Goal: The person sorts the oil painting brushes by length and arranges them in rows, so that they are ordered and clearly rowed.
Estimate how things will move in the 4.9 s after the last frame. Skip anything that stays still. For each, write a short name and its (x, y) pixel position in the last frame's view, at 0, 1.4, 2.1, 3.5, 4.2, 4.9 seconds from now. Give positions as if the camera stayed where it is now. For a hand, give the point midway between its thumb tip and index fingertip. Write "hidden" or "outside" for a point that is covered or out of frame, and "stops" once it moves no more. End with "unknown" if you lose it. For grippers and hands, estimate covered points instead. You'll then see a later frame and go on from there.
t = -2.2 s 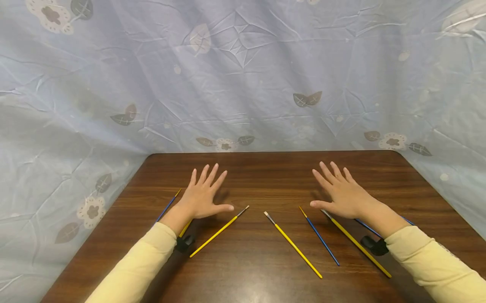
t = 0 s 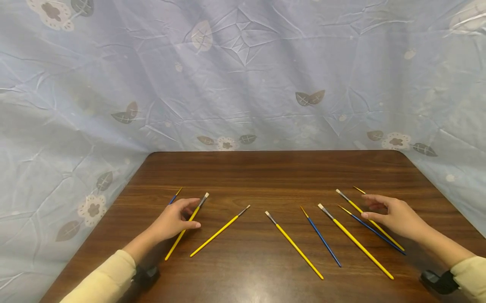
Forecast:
yellow paintbrush: (188, 226) (188, 225) (188, 223) (192, 216) (205, 205) (227, 190)
thin yellow paintbrush: (369, 219) (371, 220) (372, 220) (373, 209) (351, 193) (324, 185)
left hand: (200, 212) (197, 214) (197, 214) (199, 206) (210, 196) (231, 181)
right hand: (360, 205) (356, 211) (358, 211) (361, 200) (339, 184) (315, 177)

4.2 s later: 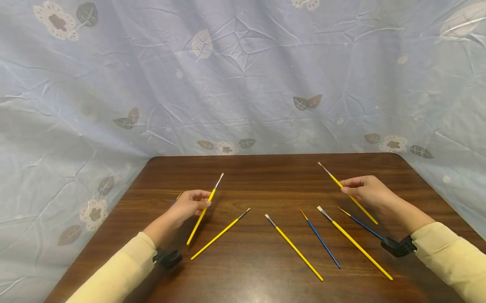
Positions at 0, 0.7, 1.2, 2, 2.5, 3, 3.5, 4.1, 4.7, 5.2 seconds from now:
yellow paintbrush: (206, 208) (227, 192) (240, 187) (260, 178) (260, 176) (263, 176) stops
thin yellow paintbrush: (348, 193) (321, 185) (305, 182) (286, 178) (282, 177) (279, 176) stops
left hand: (211, 199) (231, 184) (242, 180) (261, 170) (261, 170) (263, 170) (263, 171) (264, 173) stops
right hand: (338, 185) (314, 179) (298, 177) (280, 172) (278, 170) (276, 171) stops

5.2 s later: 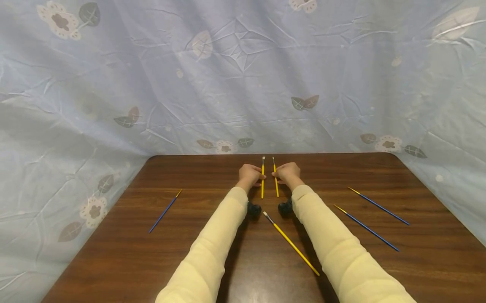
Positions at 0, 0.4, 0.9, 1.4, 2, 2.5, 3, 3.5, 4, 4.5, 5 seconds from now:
left hand: (263, 174) (263, 174) (264, 173) (264, 173) (262, 168) (254, 172) (239, 187) (228, 202) (223, 215) (225, 219) (226, 222)
right hand: (273, 172) (272, 171) (273, 172) (273, 170) (278, 161) (283, 165) (296, 177) (313, 190) (337, 205) (346, 219) (343, 227)

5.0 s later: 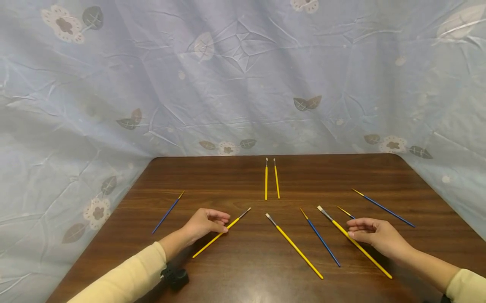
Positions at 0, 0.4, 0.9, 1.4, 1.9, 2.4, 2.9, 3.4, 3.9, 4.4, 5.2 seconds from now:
yellow paintbrush: (222, 232) (222, 233) (222, 233) (222, 232) (221, 229) (220, 226) (221, 223) (225, 213) (230, 202) (236, 190) (241, 181)
wide-tipped yellow paintbrush: (355, 242) (354, 242) (355, 243) (356, 241) (355, 240) (355, 238) (348, 227) (337, 212) (326, 196) (313, 186) (301, 174)
left hand: (228, 223) (231, 225) (232, 227) (232, 226) (230, 223) (228, 218) (228, 213) (229, 204) (233, 194) (239, 183) (243, 174)
right hand: (346, 229) (344, 230) (342, 233) (343, 233) (343, 232) (344, 232) (335, 220) (328, 205) (318, 189) (307, 179) (297, 168)

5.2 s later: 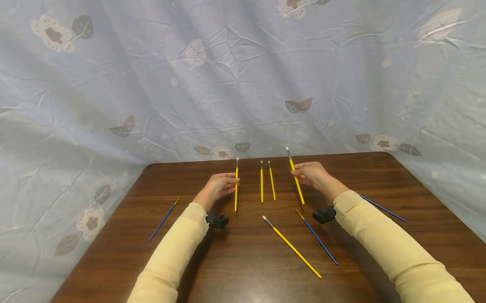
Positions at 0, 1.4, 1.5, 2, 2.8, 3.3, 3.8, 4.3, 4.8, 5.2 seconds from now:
yellow paintbrush: (237, 184) (246, 181) stops
wide-tipped yellow paintbrush: (295, 175) (285, 179) stops
left hand: (238, 177) (247, 174) stops
right hand: (291, 169) (281, 174) (282, 174) (281, 176) (281, 175) stops

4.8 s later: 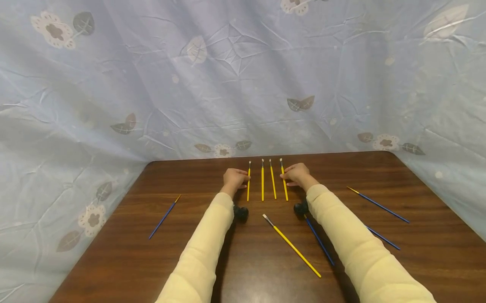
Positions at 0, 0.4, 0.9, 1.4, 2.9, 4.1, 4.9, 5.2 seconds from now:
yellow paintbrush: (292, 246) (292, 246) (292, 246) (292, 246) (293, 245) (292, 230) (295, 188) (295, 183)
right hand: (281, 173) (282, 171) (278, 173) (276, 195) (277, 235) (280, 217) (289, 176) (291, 171)

